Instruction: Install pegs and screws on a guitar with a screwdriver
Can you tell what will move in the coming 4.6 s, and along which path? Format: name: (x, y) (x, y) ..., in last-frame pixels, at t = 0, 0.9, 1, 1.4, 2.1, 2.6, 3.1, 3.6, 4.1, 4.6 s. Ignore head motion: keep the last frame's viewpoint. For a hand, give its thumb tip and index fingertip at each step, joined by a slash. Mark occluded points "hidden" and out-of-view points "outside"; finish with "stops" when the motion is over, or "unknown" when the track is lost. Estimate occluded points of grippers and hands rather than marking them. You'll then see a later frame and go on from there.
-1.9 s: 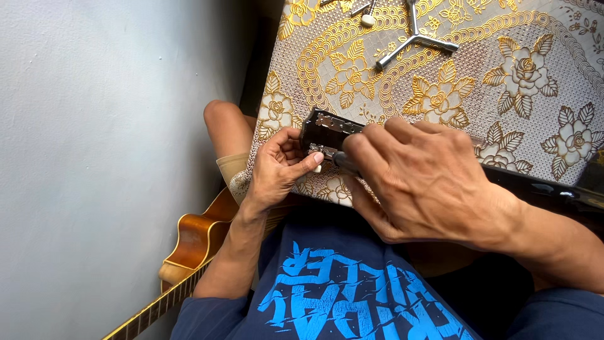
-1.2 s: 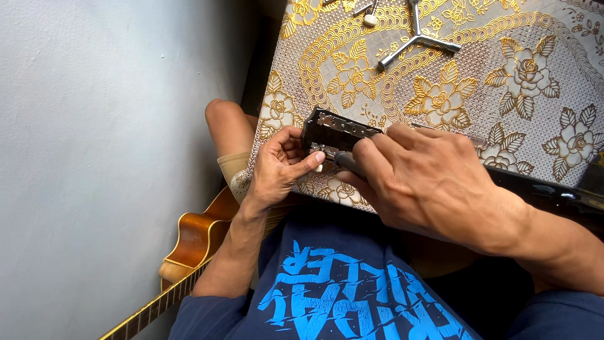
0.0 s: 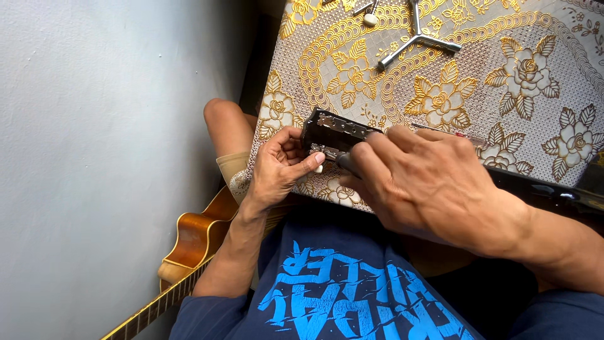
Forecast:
black-handled screwdriver: (346, 161) (344, 159) (344, 159) (336, 160) (437, 128) (497, 102) (500, 104) (502, 106) stops
black guitar: (504, 182) (501, 180) (498, 179) (496, 181) (467, 159) (538, 166) stops
tuning peg with white knob: hidden hidden hidden hidden hidden hidden hidden hidden (393, 130) (356, 165)
small metal tuner post: hidden hidden hidden hidden hidden outside outside (344, 46) stops
left hand: (322, 158)/(312, 141) (315, 150)/(315, 139) (316, 148)/(314, 139) (316, 150)/(315, 141) (320, 149)/(312, 137) (317, 95)/(319, 103) (341, 1)/outside (343, 47)/(336, 45) (356, 153)/(323, 84) (335, 174)/(337, 176)
right hand: (338, 174)/(374, 169) (366, 177)/(356, 164) (373, 172)/(376, 175) (362, 177)/(362, 177) (437, 153)/(453, 136) (499, 115)/(501, 102) (457, 73)/(468, 58) outside (388, 136)/(408, 136) (354, 172)/(362, 168)

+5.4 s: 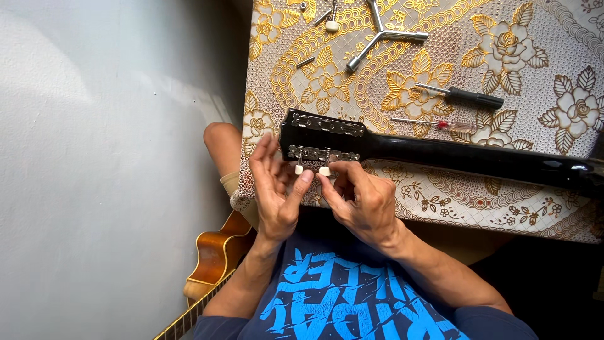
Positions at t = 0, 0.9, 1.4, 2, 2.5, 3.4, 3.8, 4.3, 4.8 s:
black guitar: (453, 155) (467, 157) (462, 155) (419, 161) (421, 165) (518, 175) (516, 176) (495, 173) (498, 172)
tuning peg with white knob: (325, 168) (323, 169) hidden hidden hidden hidden hidden (329, 185) (328, 181)
left hand: (309, 174)/(269, 136) (331, 150)/(296, 92) (331, 158)/(295, 91) (324, 155)/(285, 91) (324, 154)/(291, 93) (334, 168)/(302, 94) (336, 169)/(308, 101) (330, 170)/(302, 104) (332, 168)/(303, 105)
right hand: (324, 174)/(331, 170) (324, 173)/(329, 169) (331, 176)/(335, 165) (313, 43)/(310, 36) (319, 70)/(318, 69) (320, 179)/(319, 193) (324, 163)/(319, 163) (317, 179)/(317, 173) (319, 176)/(321, 165)

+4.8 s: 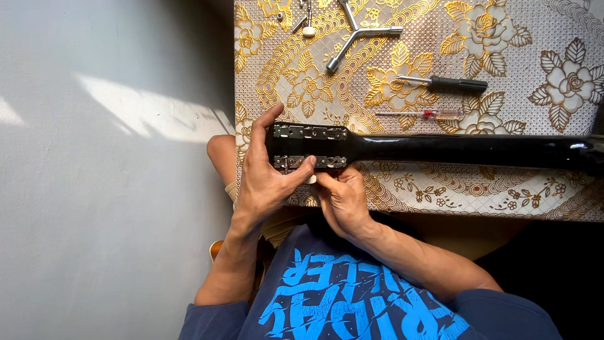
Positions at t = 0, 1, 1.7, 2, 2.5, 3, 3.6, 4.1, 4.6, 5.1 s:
left hand: (314, 164)/(280, 107) (317, 160)/(285, 103) (321, 160)/(288, 103) (319, 162)/(285, 106) (321, 159)/(286, 100) (324, 158)/(286, 97) (321, 158)/(284, 99) stops
right hand: (309, 174)/(310, 164) (312, 174)/(313, 159) (307, 170)/(310, 154) (307, 168)/(310, 156) (310, 169)/(313, 158) (308, 167)/(310, 157) (309, 168)/(312, 156) (340, 152)/(326, 147) (342, 149)/(326, 147) (315, 177)/(316, 178)

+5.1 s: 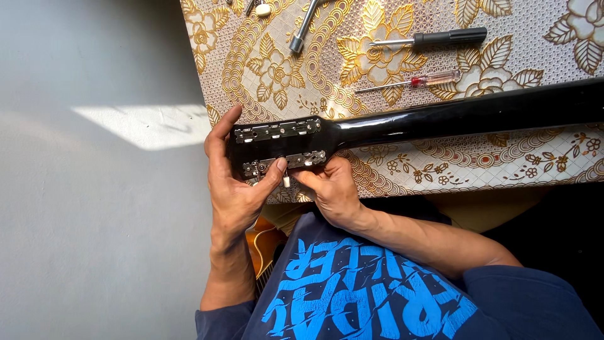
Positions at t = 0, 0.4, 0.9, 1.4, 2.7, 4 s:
tuning peg with white knob: (286, 179) (291, 175) (292, 171) (314, 160) (332, 87) (332, 87)
small metal tuner post: hidden (300, 202) (285, 208) (308, 192) (309, 176) hidden
left hand: (284, 161)/(232, 106) (279, 157)/(232, 104) (278, 155)/(236, 105) (231, 178)/(233, 150) (304, 181)/(303, 169) (290, 162)/(299, 167)
right hand: (297, 173)/(298, 174) (304, 205)/(302, 211) (291, 207)/(286, 201) (311, 192)/(307, 183) (316, 170)/(308, 168) (326, 145)/(315, 119)

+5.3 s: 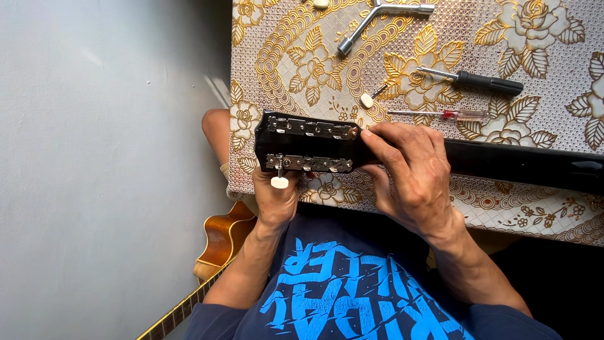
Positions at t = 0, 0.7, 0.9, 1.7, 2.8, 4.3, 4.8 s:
left hand: (310, 163)/(309, 158) (313, 165)/(306, 158) (310, 161)/(309, 155) (305, 166)/(303, 161) (329, 159)/(335, 160) (336, 167)/(336, 168) (322, 159)/(339, 172)
right hand: (360, 162)/(363, 133) (359, 159)/(352, 145) (359, 159)/(350, 147) (360, 154)/(350, 149) (367, 163)/(356, 151) (362, 156)/(352, 147) (389, 116)/(385, 109)

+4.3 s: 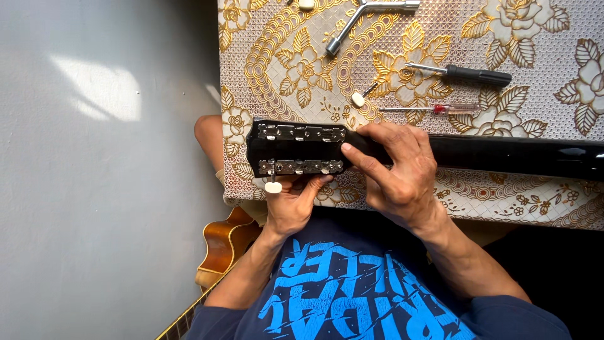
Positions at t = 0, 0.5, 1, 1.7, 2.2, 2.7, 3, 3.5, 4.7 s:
black guitar: (457, 152) (469, 152) (477, 152) (459, 150) (459, 149) (458, 150) (457, 150) (461, 150) (425, 158)
tuning peg with white knob: (361, 96) (361, 96) (368, 99) (324, 173) (323, 171) (326, 171) (324, 175) stops
left hand: (329, 169)/(329, 170) (314, 162)/(333, 174) (315, 161)/(329, 171) (317, 159)/(325, 169) (315, 163)/(323, 175) (315, 162)/(321, 177) (315, 160)/(321, 174) (336, 186)/(330, 165) (330, 169)/(321, 180)
right hand: (354, 157)/(343, 149) (378, 116)/(374, 109) (366, 107)/(374, 102) (328, 180)/(323, 176) (325, 179)/(325, 176) (324, 175)/(327, 171) (322, 180)/(327, 175) (342, 181)/(338, 168) outside

